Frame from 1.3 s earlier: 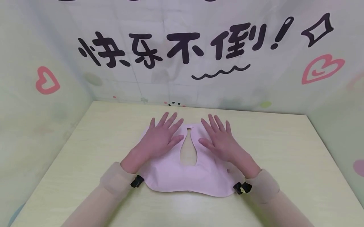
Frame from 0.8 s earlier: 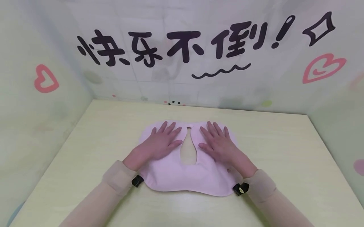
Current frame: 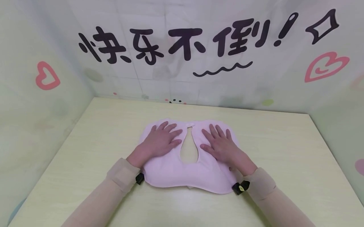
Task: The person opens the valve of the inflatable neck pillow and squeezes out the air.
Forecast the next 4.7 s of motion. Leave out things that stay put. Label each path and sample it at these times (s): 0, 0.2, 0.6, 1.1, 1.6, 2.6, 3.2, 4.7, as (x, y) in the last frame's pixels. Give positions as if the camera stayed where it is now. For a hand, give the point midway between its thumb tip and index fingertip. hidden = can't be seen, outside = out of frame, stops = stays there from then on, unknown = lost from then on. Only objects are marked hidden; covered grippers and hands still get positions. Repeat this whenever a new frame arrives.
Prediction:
left hand: (176, 135) (176, 136) (175, 136) (174, 130) (176, 141) (175, 147) (176, 146) (176, 160)

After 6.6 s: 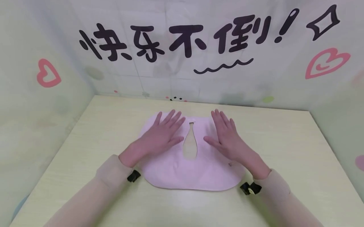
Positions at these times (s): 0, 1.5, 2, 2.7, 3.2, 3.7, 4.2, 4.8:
left hand: (179, 128) (170, 122) (167, 131) (169, 139) (169, 138) (173, 153) (174, 160) (176, 163)
right hand: (203, 126) (203, 131) (202, 139) unknown

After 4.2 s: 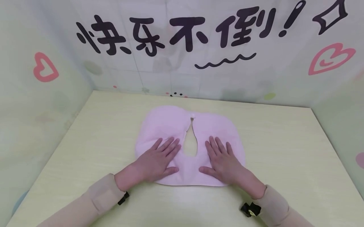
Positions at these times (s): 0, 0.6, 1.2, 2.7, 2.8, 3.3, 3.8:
pink inflatable neck pillow: (191, 160) (191, 161) (191, 161) (190, 159) (190, 160) (191, 156) (201, 146)
left hand: (174, 157) (176, 160) (177, 160) (138, 119) (139, 120) (145, 119) (155, 113)

